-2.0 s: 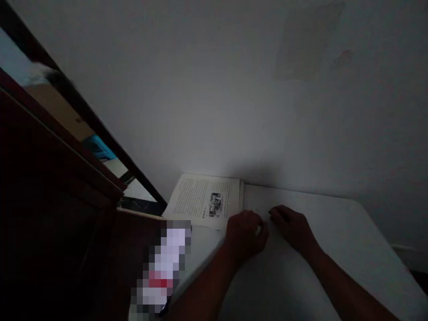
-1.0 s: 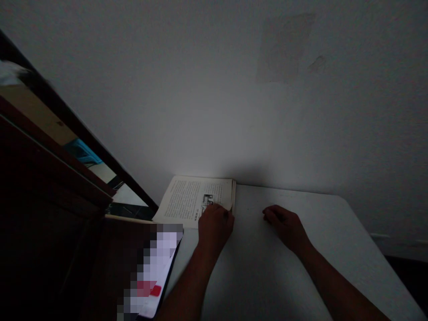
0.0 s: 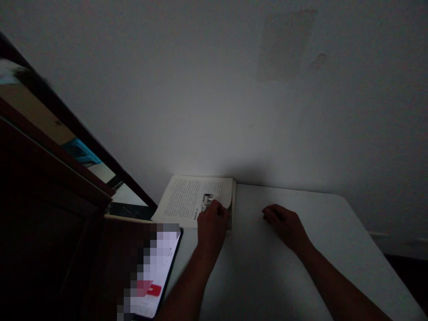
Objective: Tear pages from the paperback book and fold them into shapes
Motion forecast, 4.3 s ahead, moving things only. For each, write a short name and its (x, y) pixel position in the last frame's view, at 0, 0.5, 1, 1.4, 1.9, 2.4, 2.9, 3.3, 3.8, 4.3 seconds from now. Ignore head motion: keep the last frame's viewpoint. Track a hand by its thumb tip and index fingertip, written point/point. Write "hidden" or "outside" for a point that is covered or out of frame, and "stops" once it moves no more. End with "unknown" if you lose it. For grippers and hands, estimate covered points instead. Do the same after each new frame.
printed book page with illustration: (195, 200) (197, 200) (211, 208) (244, 209) (271, 226) (271, 234) (270, 239) stops
left hand: (223, 211)/(223, 214) (231, 214)/(225, 215) (247, 214)/(242, 212) (266, 226)/(261, 225) (243, 217)/(238, 214) (257, 222)/(252, 215) (257, 222)/(249, 211) stops
right hand: (266, 211)/(264, 215) (265, 211)/(263, 215) (263, 213)/(258, 214) (279, 216)/(260, 218) (286, 222)/(281, 213) (281, 228)/(280, 216) (278, 231)/(280, 216) (277, 230)/(280, 216) (275, 231)/(281, 216) (278, 228)/(277, 217)

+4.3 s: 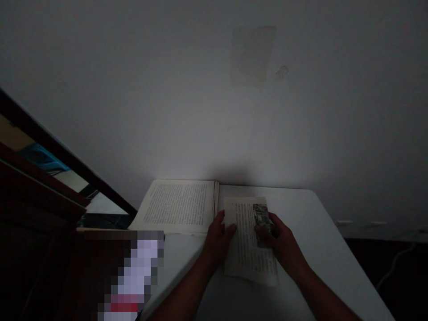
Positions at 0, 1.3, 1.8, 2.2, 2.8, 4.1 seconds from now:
left hand: (238, 224)/(231, 211) (234, 219)/(231, 223) stops

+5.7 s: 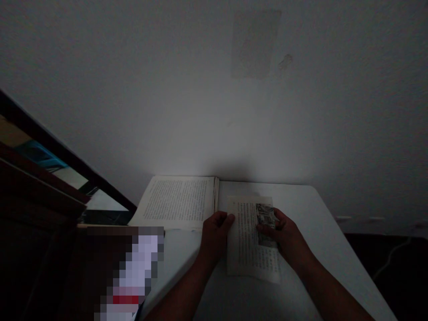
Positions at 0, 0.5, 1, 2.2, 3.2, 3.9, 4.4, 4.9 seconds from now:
printed book page with illustration: (252, 235) (250, 234) (245, 233) (246, 234) (243, 230) (240, 227) (237, 225) (237, 224)
left hand: (233, 215)/(231, 223) (232, 215)/(230, 223) (229, 213)/(226, 221) (228, 212)/(226, 220) (224, 210)/(224, 216) (222, 208)/(222, 213) stops
right hand: (259, 227)/(260, 212) (261, 226)/(261, 209) (265, 222)/(263, 209) (266, 222)/(265, 223) (265, 223)/(260, 224) (264, 224)/(257, 226) stops

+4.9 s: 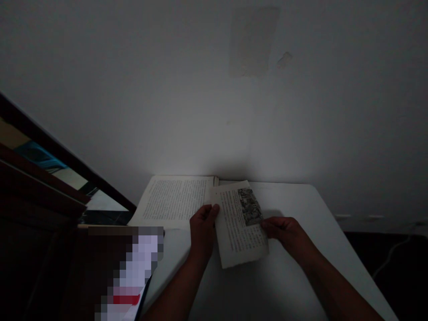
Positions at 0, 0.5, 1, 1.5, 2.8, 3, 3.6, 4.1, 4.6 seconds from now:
printed book page with illustration: (237, 223) (236, 221) (234, 220) (232, 218) (233, 218) (241, 226) (247, 232) (249, 234) (250, 235)
left hand: (218, 206)/(220, 211) (218, 206)/(219, 209) (215, 205)/(217, 207) (213, 204)/(215, 207) (213, 204)/(215, 206) (221, 208)/(221, 212) (229, 212)/(227, 218) (231, 213)/(230, 218) (233, 214)/(232, 219)
right hand: (262, 224)/(255, 225) (262, 225)/(256, 227) (261, 226)/(254, 227) (261, 227)/(253, 228) (263, 223)/(254, 221) (266, 220)/(256, 223) (267, 219)/(262, 227) (269, 216)/(261, 219) (271, 214)/(262, 215)

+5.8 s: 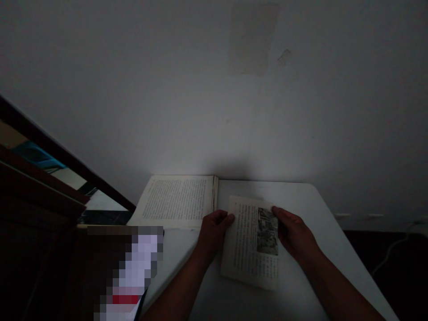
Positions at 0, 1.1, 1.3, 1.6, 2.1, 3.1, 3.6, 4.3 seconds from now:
printed book page with illustration: (251, 240) (250, 237) (246, 230) (243, 227) (246, 228) (249, 230) (250, 234) (256, 235)
left hand: (235, 216)/(232, 223) (233, 215)/(231, 222) (228, 211)/(225, 219) (225, 210)/(224, 216) (226, 210)/(225, 212) (230, 215)/(226, 209) (249, 238)/(253, 234) (263, 241)/(270, 230)
right hand: (274, 210)/(268, 213) (275, 209)/(271, 217) (269, 215)/(263, 214) (265, 221)/(258, 214) (265, 220)/(259, 213) (266, 220)/(262, 214) (263, 224)/(264, 216) (275, 231)/(268, 230)

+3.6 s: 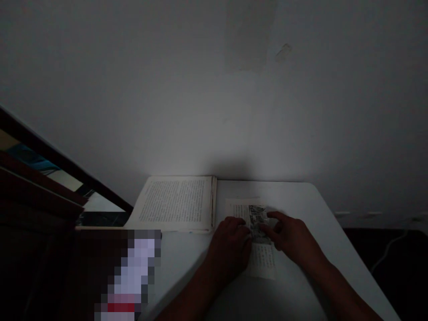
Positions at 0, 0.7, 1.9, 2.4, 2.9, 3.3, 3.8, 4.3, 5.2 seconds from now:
left hand: (248, 241)/(252, 237) (263, 243)/(269, 232) (262, 247)/(271, 233) stops
right hand: (262, 226)/(264, 217) (274, 233)/(268, 232) (276, 229)/(271, 229) (270, 211)/(266, 209) (272, 215)/(267, 215) (279, 240)/(273, 241) (289, 271)/(283, 275) (272, 223)/(268, 223) (283, 263)/(277, 266)

